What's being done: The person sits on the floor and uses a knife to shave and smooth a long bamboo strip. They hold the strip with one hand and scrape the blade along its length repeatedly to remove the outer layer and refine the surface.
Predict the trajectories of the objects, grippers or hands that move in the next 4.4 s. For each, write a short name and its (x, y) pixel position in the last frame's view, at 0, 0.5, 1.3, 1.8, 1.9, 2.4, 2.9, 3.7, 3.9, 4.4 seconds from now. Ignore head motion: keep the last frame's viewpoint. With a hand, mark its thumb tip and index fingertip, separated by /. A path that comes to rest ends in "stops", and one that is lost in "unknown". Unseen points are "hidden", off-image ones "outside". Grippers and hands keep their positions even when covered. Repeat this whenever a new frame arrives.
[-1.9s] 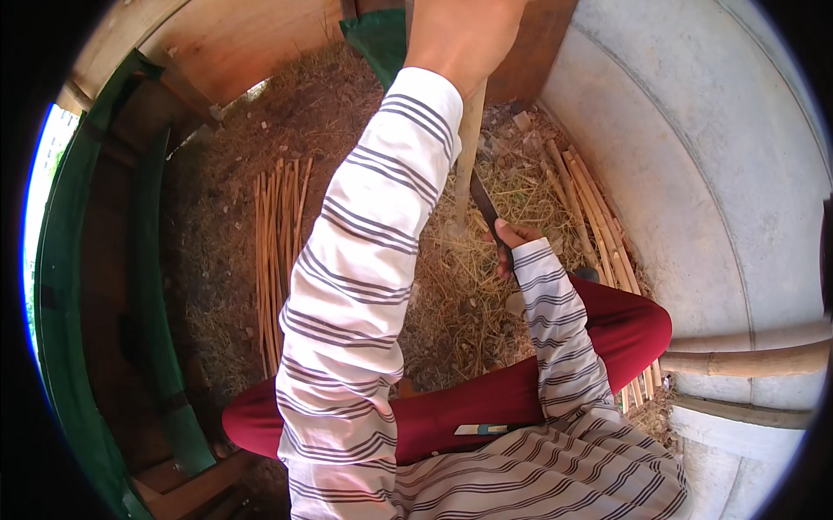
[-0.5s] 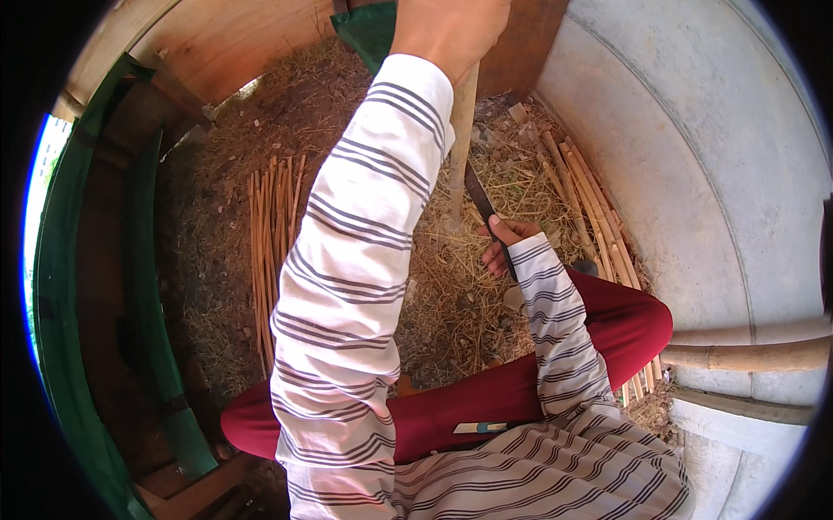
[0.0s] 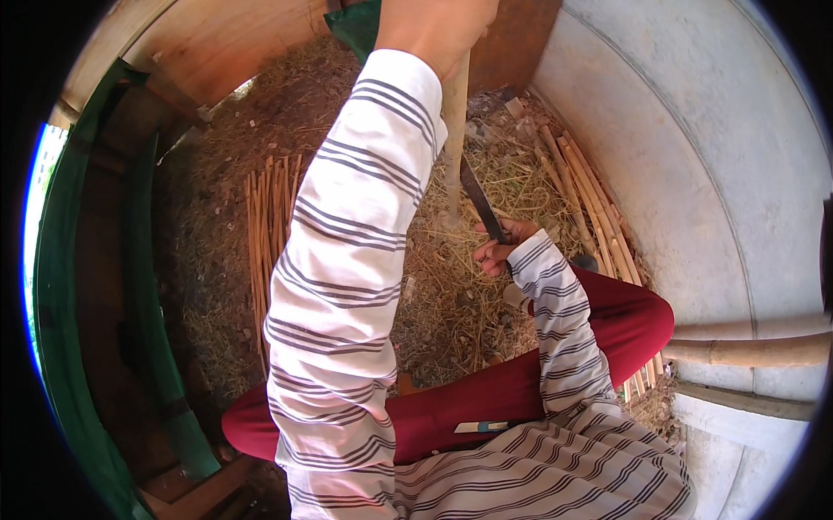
long pale bamboo strip: (456, 101) (453, 98) (466, 73) (468, 79) (462, 76) (472, 79) (464, 89) (448, 74) (465, 81) (473, 84)
dark-bladed machete: (483, 208) (483, 207) (470, 183) (476, 167) (470, 172) (481, 133) (482, 151) (465, 160) (471, 157) (471, 166)
right hand: (491, 250)/(481, 229) (493, 252)/(482, 228) (477, 209)/(489, 208) (488, 199)/(499, 211) (484, 205)/(496, 217) (494, 181)/(506, 192) (495, 207)/(503, 220) (485, 200)/(499, 205) (476, 202)/(492, 209) (474, 210)/(489, 217)

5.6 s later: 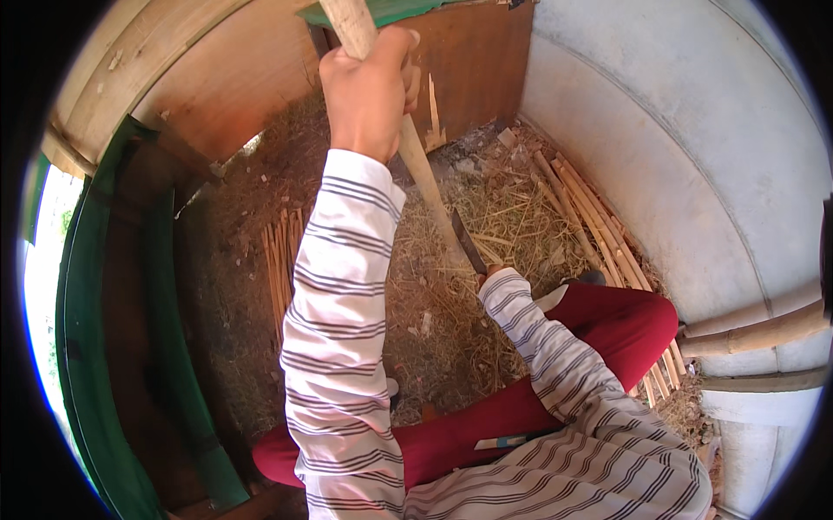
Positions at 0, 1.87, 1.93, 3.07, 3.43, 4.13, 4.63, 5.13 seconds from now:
long pale bamboo strip: (410, 148) (414, 128) (411, 125) (412, 141) (422, 139) (397, 146) (390, 147) (353, 155)
dark-bladed machete: (469, 244) (454, 204) (453, 203) (462, 212) (475, 197) (471, 178) (452, 196) (442, 229)
left hand: (402, 31)/(380, 62) outside/(391, 52) outside/(387, 54) (423, 11)/(392, 58) (441, 11)/(416, 48) (386, 8)/(389, 43) (370, 12)/(370, 43) (329, 37)/(312, 76)
right hand: (473, 267)/(483, 268) (473, 251)/(483, 260) (474, 250)/(484, 259) (471, 250)/(484, 256) (486, 232)/(497, 238) (482, 231)/(492, 235) (467, 245)/(476, 249) (460, 274)/(471, 270)

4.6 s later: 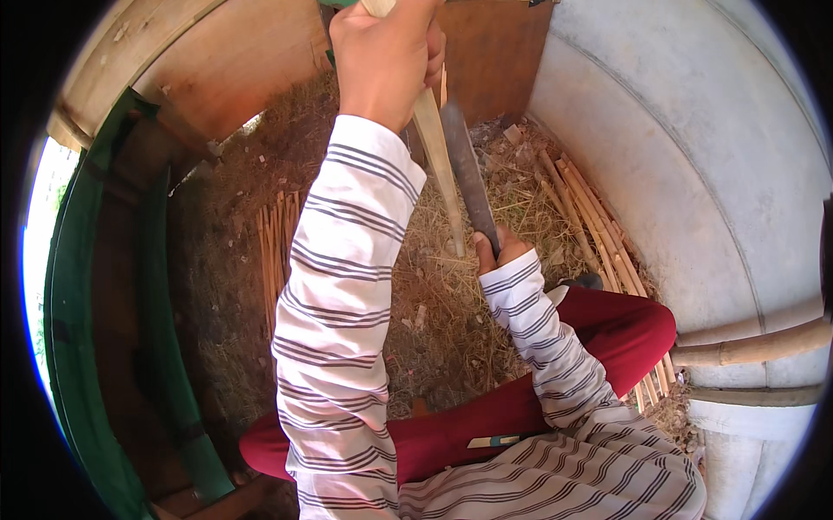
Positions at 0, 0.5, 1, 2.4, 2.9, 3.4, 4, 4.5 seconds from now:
long pale bamboo strip: (428, 122) (387, 126) (381, 128) (219, 250) (350, 257) (366, 268) (353, 285) (353, 283)
dark-bladed machete: (470, 185) (452, 218) (466, 242) (625, 234) (647, 369) hidden hidden hidden
left hand: outside/(423, 11) outside/(354, 37) (349, 0)/(346, 30) (62, 316)/(89, 337) (208, 305)/(224, 320) (223, 321)/(237, 336) stops
right hand: (482, 236)/(490, 241) (467, 266)/(478, 263) (476, 281)/(486, 276) (627, 295)/(620, 289) (644, 364)/(645, 372) (624, 370)/(623, 377) (622, 365)/(622, 370) (620, 359)/(619, 363)

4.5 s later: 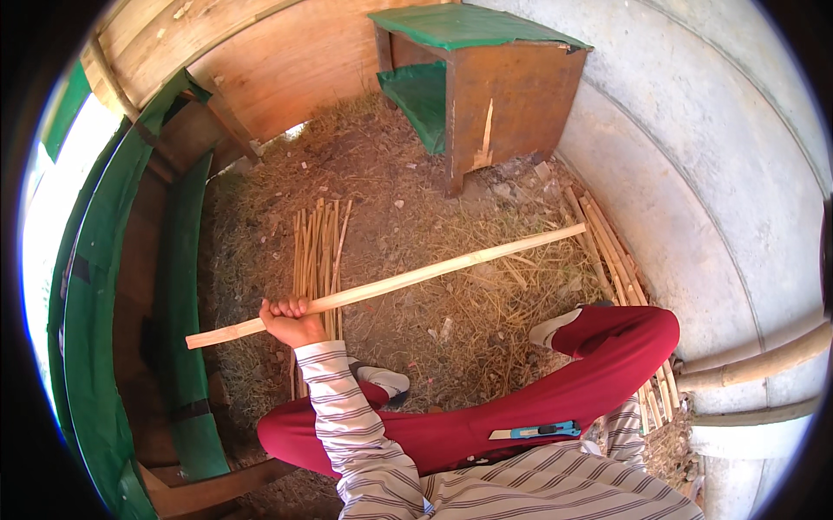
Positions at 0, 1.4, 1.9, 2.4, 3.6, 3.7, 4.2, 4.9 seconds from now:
long pale bamboo strip: (398, 281) (406, 270) (409, 273) (438, 277) (551, 246) (539, 242) (502, 261) (510, 263)
blue utility knife: (536, 430) (536, 430) (561, 393) (555, 276) (601, 249) (601, 249) (576, 251) (558, 264)
left hand: (264, 300)/(278, 316) (258, 305)/(270, 320) (259, 310)/(272, 327) (261, 314)/(278, 334) (249, 430)/(253, 419) (267, 437)/(269, 424) (402, 376)/(366, 350) (436, 340)/(436, 328)
right hand: (627, 380)/(627, 384) (579, 413)/(590, 399) (554, 398)/(554, 390) (571, 232)/(544, 243) (625, 224)/(607, 238) (627, 224)/(611, 237) (603, 224)/(582, 238) (572, 226)/(549, 237)

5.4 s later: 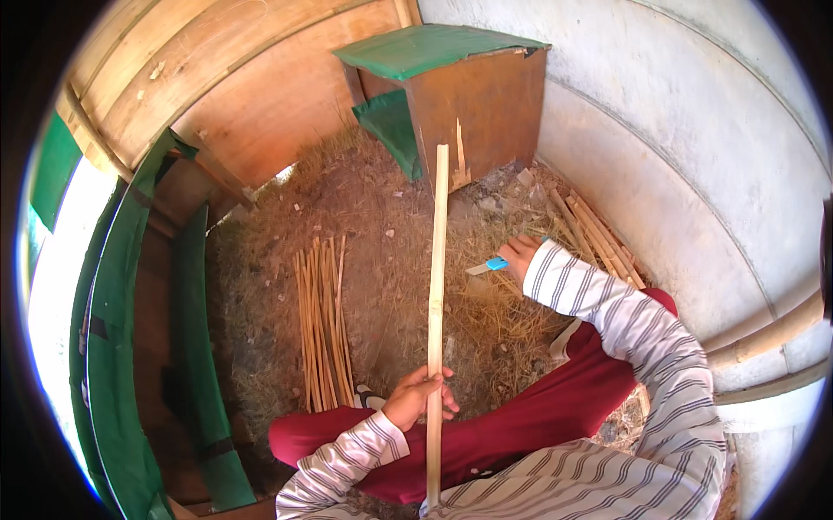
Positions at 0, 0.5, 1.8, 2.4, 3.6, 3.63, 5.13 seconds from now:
long pale bamboo strip: (436, 318) (436, 327) (443, 353) (453, 362) (444, 367) (445, 366) (442, 358)
blue utility knife: (495, 264) (464, 285) (473, 310) (545, 237) (483, 284) (486, 283) (472, 312)
left hand: (436, 373)/(448, 371) (426, 349)/(444, 359) (434, 372)/(444, 391) (431, 397)/(439, 416) (439, 386)/(441, 406) (439, 387)/(441, 407) (436, 374)/(439, 394)
right hand: (499, 262)/(503, 248) (469, 293)/(473, 283) (469, 315)/(479, 311) (539, 236)/(556, 247) (476, 291)/(488, 292) (478, 289)/(492, 291) (467, 321)/(479, 318)

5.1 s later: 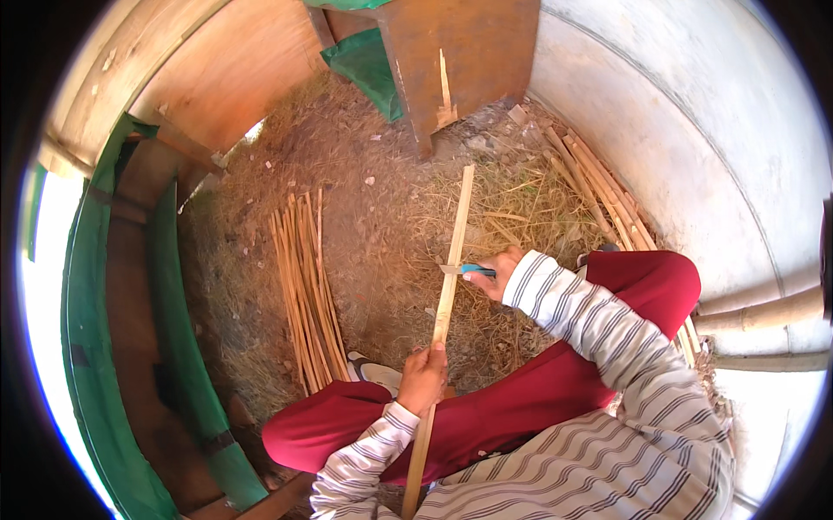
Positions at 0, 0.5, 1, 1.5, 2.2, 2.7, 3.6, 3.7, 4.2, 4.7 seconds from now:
long pale bamboo strip: (441, 325) (463, 331) (429, 314) (433, 322) (432, 323) (453, 340) (456, 338) (437, 335) (436, 331) (448, 339)
blue utility knife: (472, 269) (522, 187) (457, 295) (454, 300) (453, 309) (487, 235) (544, 198) (535, 202) (457, 317) (479, 261)
left hand: (436, 344)/(441, 367) (442, 376)/(445, 398) (446, 341)/(432, 363) (444, 357)/(435, 361) (443, 367)/(431, 374) (451, 387)/(446, 394) (450, 408)/(441, 411) (443, 400)/(433, 403) (445, 372)/(439, 375) (451, 379)/(447, 381)
right hand: (468, 279)/(480, 274) (516, 194)/(535, 208) (457, 303)/(464, 298) (454, 309)/(464, 300) (455, 314)/(463, 306) (484, 245)/(499, 254) (529, 198)/(549, 207) (526, 199)/(548, 209) (457, 324)/(470, 319) (469, 277)/(482, 273)

